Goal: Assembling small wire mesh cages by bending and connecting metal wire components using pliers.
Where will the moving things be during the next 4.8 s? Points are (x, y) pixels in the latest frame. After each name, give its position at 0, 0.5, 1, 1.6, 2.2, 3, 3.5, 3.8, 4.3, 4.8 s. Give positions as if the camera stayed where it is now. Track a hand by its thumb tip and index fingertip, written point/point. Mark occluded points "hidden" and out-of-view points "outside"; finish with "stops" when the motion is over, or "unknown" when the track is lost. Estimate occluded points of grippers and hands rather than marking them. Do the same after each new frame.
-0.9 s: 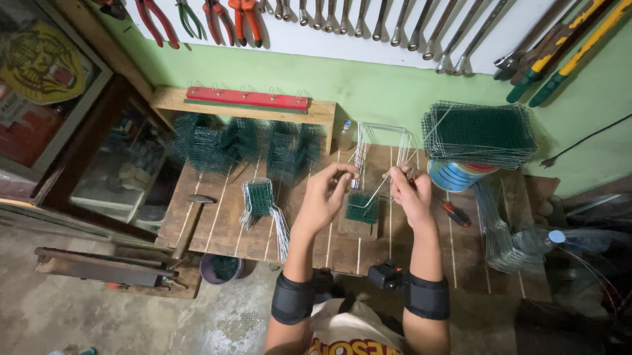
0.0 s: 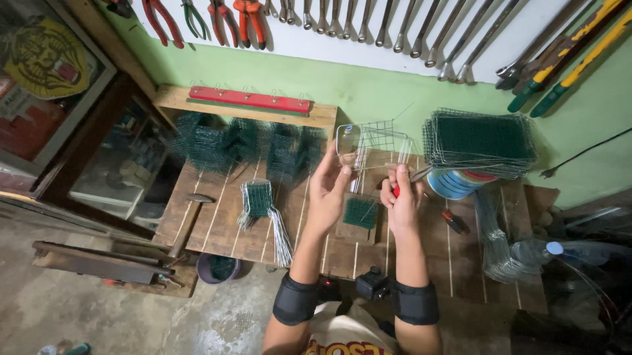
red-handled pliers: (408, 182) (411, 177) (413, 180) (409, 183) (410, 185) (386, 182) (381, 185) (385, 185) (383, 192) (382, 193)
bent wire frame with small mesh panel: (367, 146) (361, 146) (360, 152) (360, 151) (335, 154) (344, 151) (344, 153) (346, 153) (338, 162) (338, 162)
left hand: (348, 168)/(337, 139) (353, 171)/(327, 137) (352, 170)/(332, 146) (349, 169)/(333, 146) (331, 163)/(319, 145) (336, 158)/(340, 153) (333, 158)/(339, 155) (345, 171)/(339, 154) (346, 172)/(345, 149) (346, 171)/(343, 147)
right hand: (402, 167)/(387, 168) (394, 168)/(391, 178) (393, 173)/(394, 184) (386, 175)/(385, 185) (396, 177)/(396, 165) (368, 175)/(374, 176) (367, 181)/(369, 179) (376, 181)/(373, 175) (376, 193)/(369, 183) (368, 194)/(369, 188)

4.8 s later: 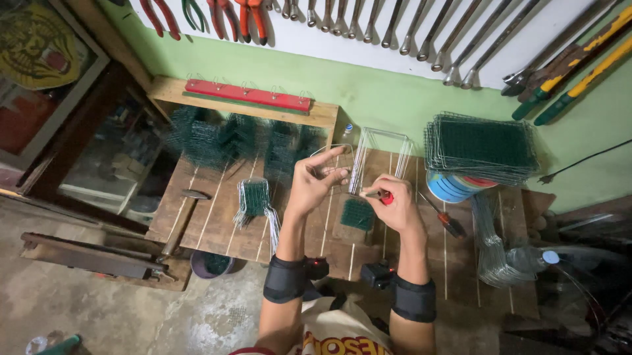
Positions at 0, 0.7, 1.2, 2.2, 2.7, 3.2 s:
red-handled pliers: (380, 195) (382, 194) (368, 190) (370, 191) (375, 196) (387, 190)
left hand: (344, 172)/(343, 148) (346, 164)/(340, 138) (344, 163)/(338, 134) (347, 157)/(339, 129) (355, 159)/(349, 131) (347, 162)/(346, 137)
right hand: (366, 195)/(367, 190) (370, 190)/(369, 179) (363, 178)/(367, 173) (369, 176)/(370, 170) (373, 176)/(378, 177) (368, 186)/(365, 180)

